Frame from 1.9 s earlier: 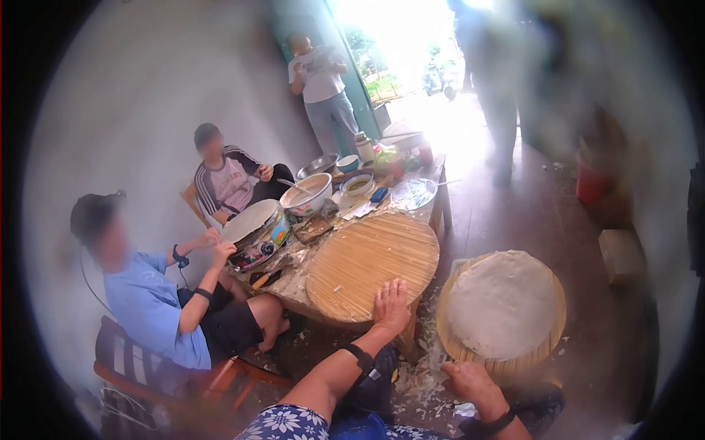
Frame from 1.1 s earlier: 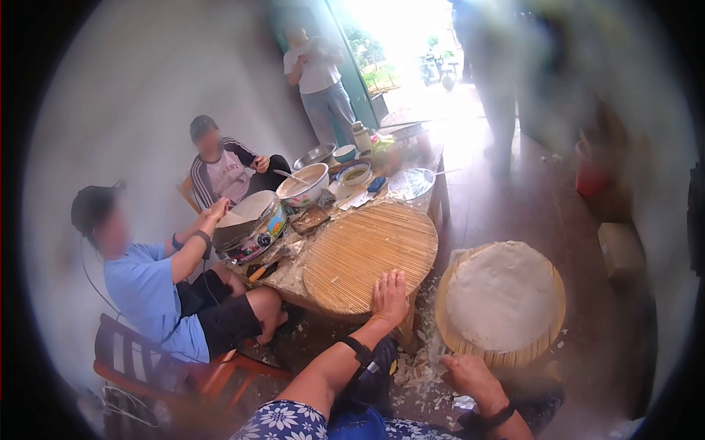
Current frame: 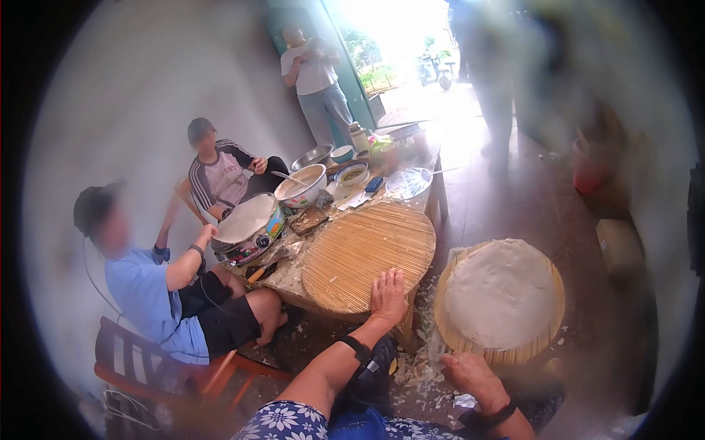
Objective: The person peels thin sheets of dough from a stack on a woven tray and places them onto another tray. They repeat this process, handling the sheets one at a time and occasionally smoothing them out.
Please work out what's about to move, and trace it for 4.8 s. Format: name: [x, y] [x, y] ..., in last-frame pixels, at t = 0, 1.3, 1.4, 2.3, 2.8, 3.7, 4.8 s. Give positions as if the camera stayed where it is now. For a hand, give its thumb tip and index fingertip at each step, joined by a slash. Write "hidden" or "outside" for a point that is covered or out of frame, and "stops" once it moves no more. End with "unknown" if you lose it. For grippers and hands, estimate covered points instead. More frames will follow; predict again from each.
thin round white dough sheet: [246, 218] [246, 218] [246, 218] [246, 218] [246, 218] [282, 249] [329, 255]
left hand: [400, 296]/[399, 270] [406, 313]/[406, 287] [405, 314]/[407, 286] [402, 299]/[401, 288] [326, 266]/[310, 254] [302, 270]/[300, 273] [354, 281]/[357, 279]
right hand: [448, 368]/[447, 367] [450, 372]/[451, 365] [449, 372]/[449, 364] [462, 348]/[467, 345] [383, 263]/[387, 260] [391, 235]/[396, 235] [415, 279]/[416, 270]

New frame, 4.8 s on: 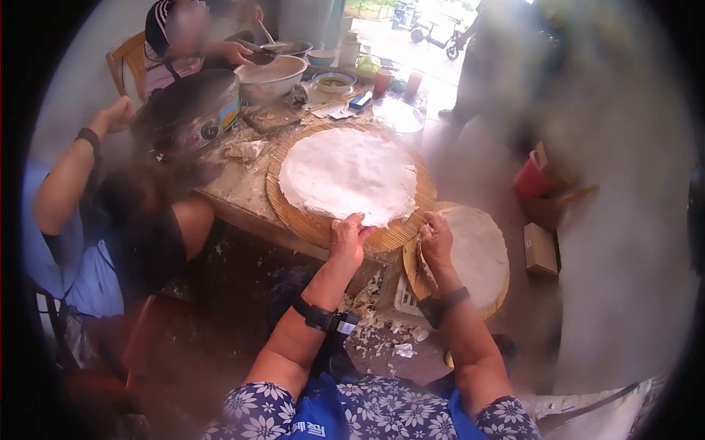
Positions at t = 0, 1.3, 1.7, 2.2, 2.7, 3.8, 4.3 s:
left hand: [359, 214]/[359, 212] [409, 245]/[417, 240] [405, 241]/[413, 238] [421, 239]/[425, 238] [421, 241]/[424, 241] [425, 232]/[431, 230] [427, 237]/[432, 236]
right hand: [425, 226]/[426, 217] [414, 234]/[420, 218] [416, 241]/[421, 219] [417, 245]/[414, 230] stops

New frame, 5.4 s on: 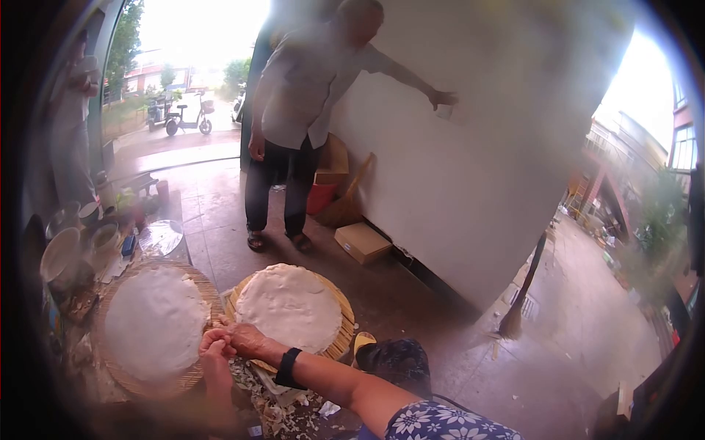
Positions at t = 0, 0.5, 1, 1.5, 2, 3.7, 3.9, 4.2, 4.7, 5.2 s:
left hand: [221, 340]/[223, 334] [224, 347]/[223, 335] [212, 343]/[209, 331] [214, 342]/[211, 331] [215, 343]/[214, 332] [212, 345]/[210, 334] [212, 345]/[210, 334] [212, 345]/[210, 335] [234, 352]/[239, 342] [273, 355]/[277, 346]
right hand: [225, 343]/[216, 328] [227, 346]/[220, 335] [223, 345]/[215, 323] [223, 347]/[213, 325] [223, 344]/[215, 328] [222, 344]/[216, 326] [222, 345]/[215, 326] [222, 345]/[213, 327] [253, 350]/[242, 333] [540, 27]/outside

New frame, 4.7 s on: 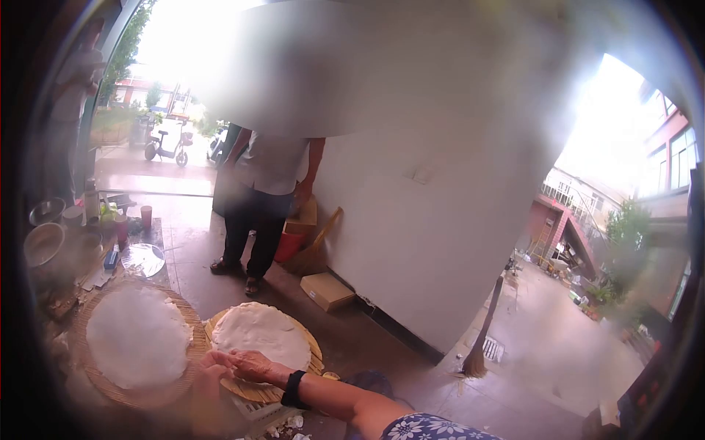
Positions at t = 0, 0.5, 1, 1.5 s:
left hand: [221, 368]/[226, 359] [252, 377]/[256, 370] [254, 383]/[258, 374] [257, 383]/[260, 374]
right hand: [235, 371]/[224, 355] [486, 111]/[502, 81] [451, 164]/[443, 156] unknown

